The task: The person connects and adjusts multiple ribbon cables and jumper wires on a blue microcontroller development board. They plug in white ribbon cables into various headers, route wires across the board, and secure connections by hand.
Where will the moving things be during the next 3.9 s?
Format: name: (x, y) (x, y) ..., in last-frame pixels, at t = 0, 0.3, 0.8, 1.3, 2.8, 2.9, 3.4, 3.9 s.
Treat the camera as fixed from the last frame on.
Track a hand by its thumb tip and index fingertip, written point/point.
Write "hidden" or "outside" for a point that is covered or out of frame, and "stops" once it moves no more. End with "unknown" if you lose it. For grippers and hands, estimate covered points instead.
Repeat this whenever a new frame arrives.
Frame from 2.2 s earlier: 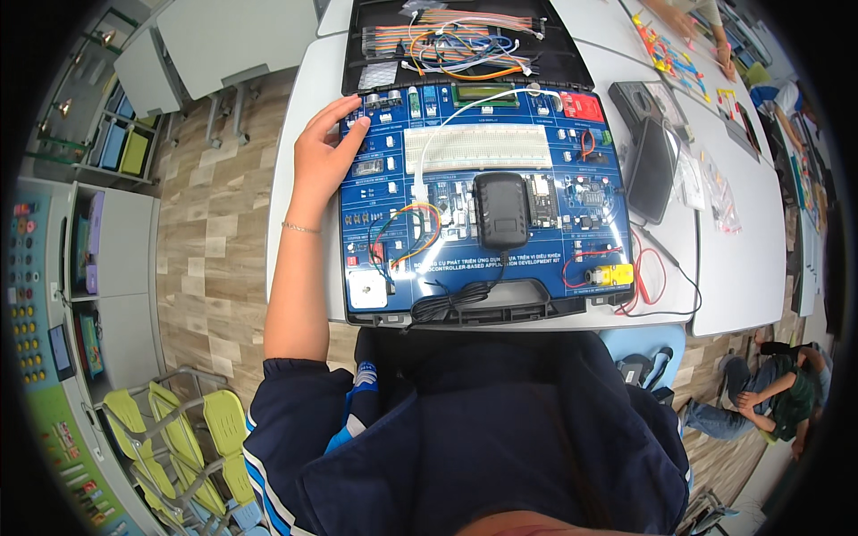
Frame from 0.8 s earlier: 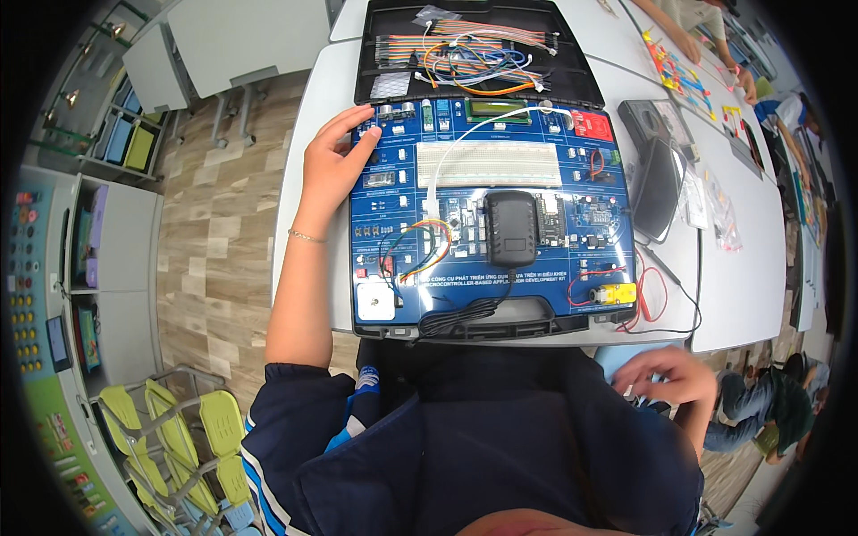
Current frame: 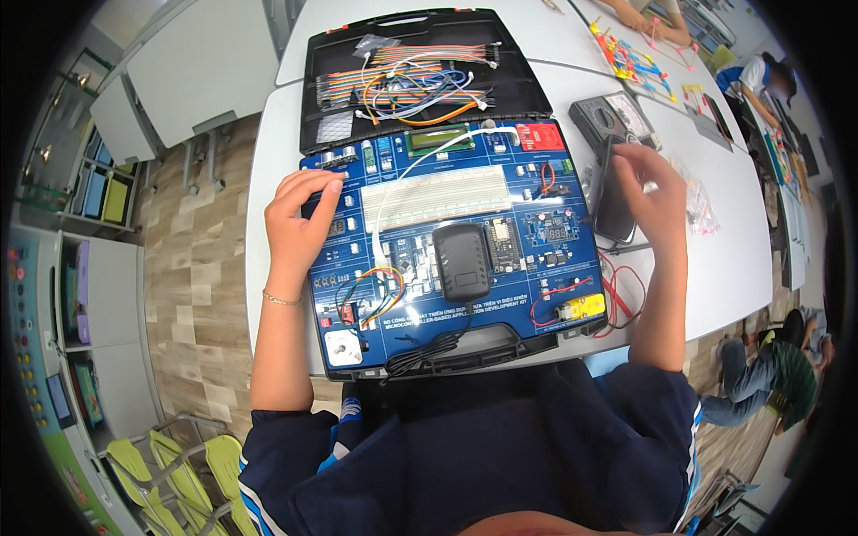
red and black multimeter test leads: (619, 288) (619, 288) (616, 287) (628, 252) (656, 246) stops
left hand: (337, 185)/(338, 177) (323, 182)/(325, 177) (321, 180)/(323, 173) (322, 179)/(324, 172) (290, 140)/(299, 132) (291, 141)/(302, 133) (304, 140)/(303, 129) (305, 141)/(304, 129)
right hand: (619, 161)/(619, 148) (615, 198)/(616, 184) (612, 290)/(618, 259) (635, 257)/(636, 235) (555, 173)/(564, 144) (557, 174)/(564, 146) (567, 166)/(572, 144) (567, 168)/(575, 144)

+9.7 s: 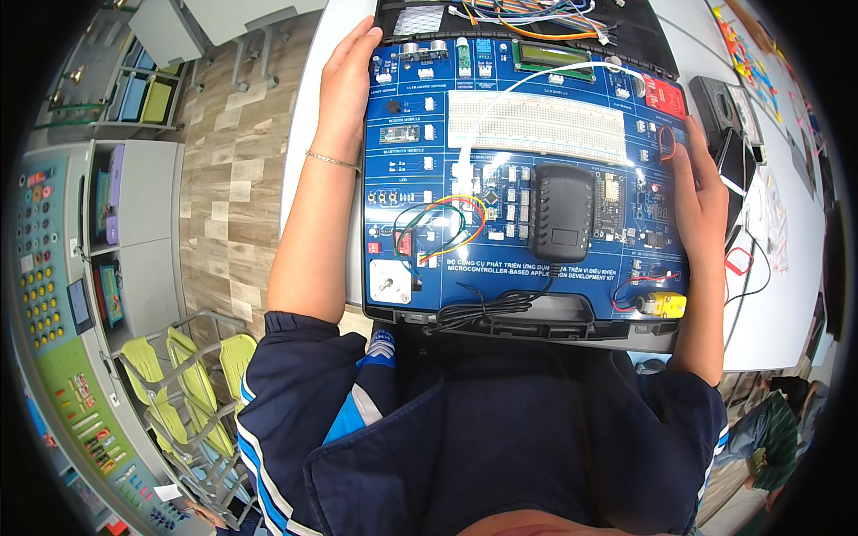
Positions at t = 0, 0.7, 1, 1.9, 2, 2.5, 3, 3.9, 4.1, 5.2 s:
blue jumper wire: hidden hidden hidden outside outside (345, 43) outside hidden hidden hidden
narrow white ribbon cable: hidden hidden hidden hidden hidden hidden hidden outside outside (298, 137)
left hand: (376, 30)/(377, 20) (379, 31)/(376, 19) (381, 28)/(366, 12) outside outside (338, 44)/(359, 46) outside outside outside (372, 133)/(371, 120)

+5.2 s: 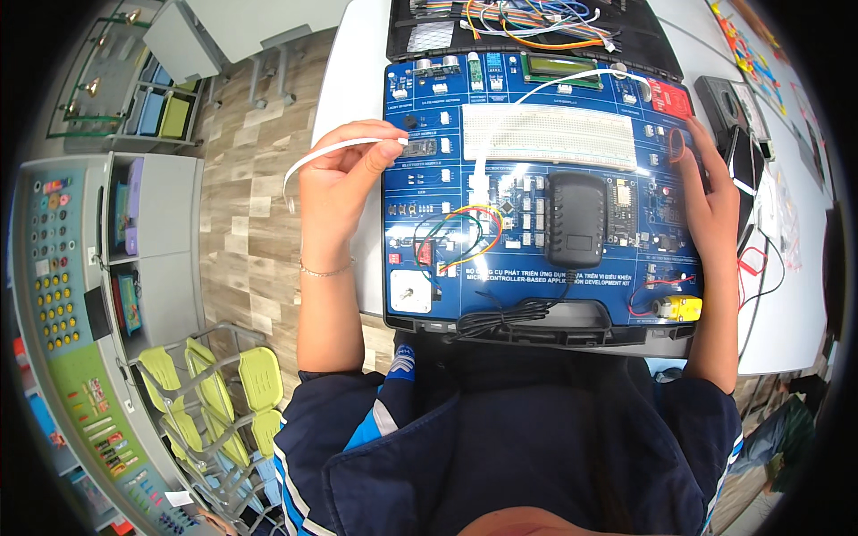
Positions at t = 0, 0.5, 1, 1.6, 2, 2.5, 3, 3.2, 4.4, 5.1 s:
narrow white ribbon cable: (319, 151) (324, 168) (325, 187) (321, 199) (364, 243) (392, 239) (406, 239) (394, 238) (370, 226) (368, 227)
left hand: (391, 147)/(389, 135) (395, 159)/(395, 141) (413, 167)/(419, 153) (423, 169)/(420, 159) (428, 172)/(420, 172) (436, 174)/(422, 172) (438, 170)/(427, 171) (438, 169)/(426, 169) (426, 178)/(433, 166) (423, 178)/(433, 166)

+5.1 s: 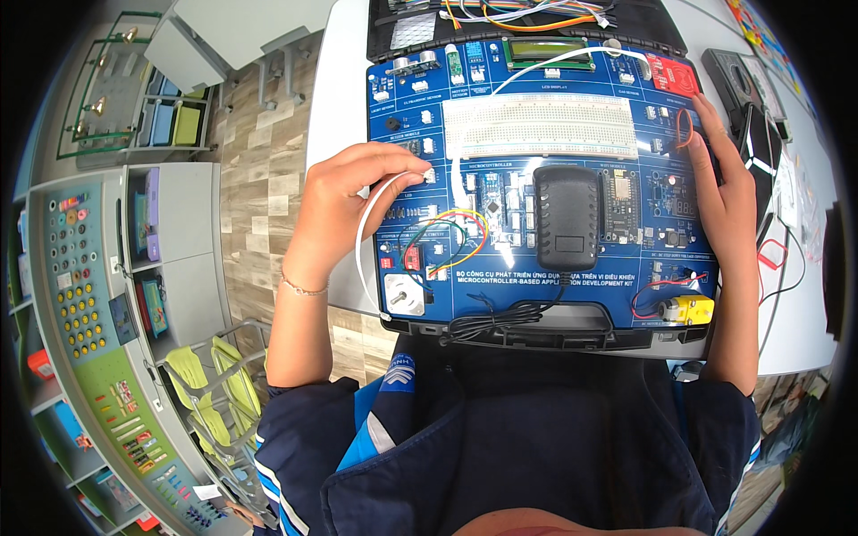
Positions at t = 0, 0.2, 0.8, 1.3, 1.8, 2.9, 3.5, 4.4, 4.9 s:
narrow white ribbon cable: (361, 232) (365, 230) (411, 247) (438, 243) (418, 241) (510, 170) (523, 173) (519, 212) (528, 197)
left hand: (413, 179)/(421, 166) (410, 176)/(418, 165) (410, 180)/(424, 170) (408, 171)/(426, 167) (415, 175)/(424, 170) (478, 171)/(475, 143) (321, 28)/(339, 22) (370, 29)/(372, 24) (362, 26)/(371, 23)

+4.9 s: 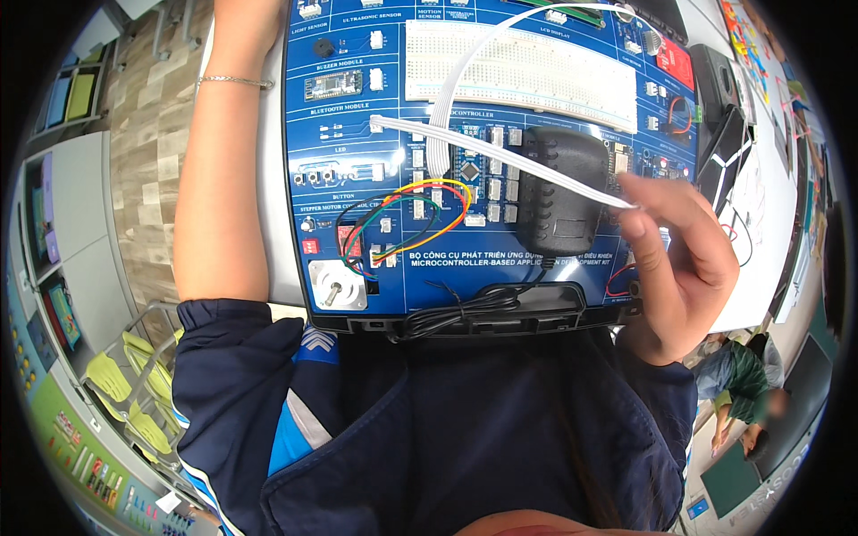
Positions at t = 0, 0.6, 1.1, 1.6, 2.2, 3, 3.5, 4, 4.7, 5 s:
narrow white ribbon cable: (507, 158) (456, 222) (446, 230) (455, 220) (502, 164) (479, 61) (472, 64) (496, 36) (607, 38) (584, 20)
left hand: outside outside outside outside outside outside outside outside (547, 135)/(530, 97) (533, 115)/(514, 90)
right hand: (618, 214)/(624, 181) (575, 286)/(582, 264) (554, 306)/(562, 280) (554, 309)/(561, 288) (588, 258)/(590, 238) (537, 184)/(514, 159) (559, 163)/(556, 140) (545, 170)/(588, 170) (588, 75)/(606, 88) (566, 106)/(557, 81)

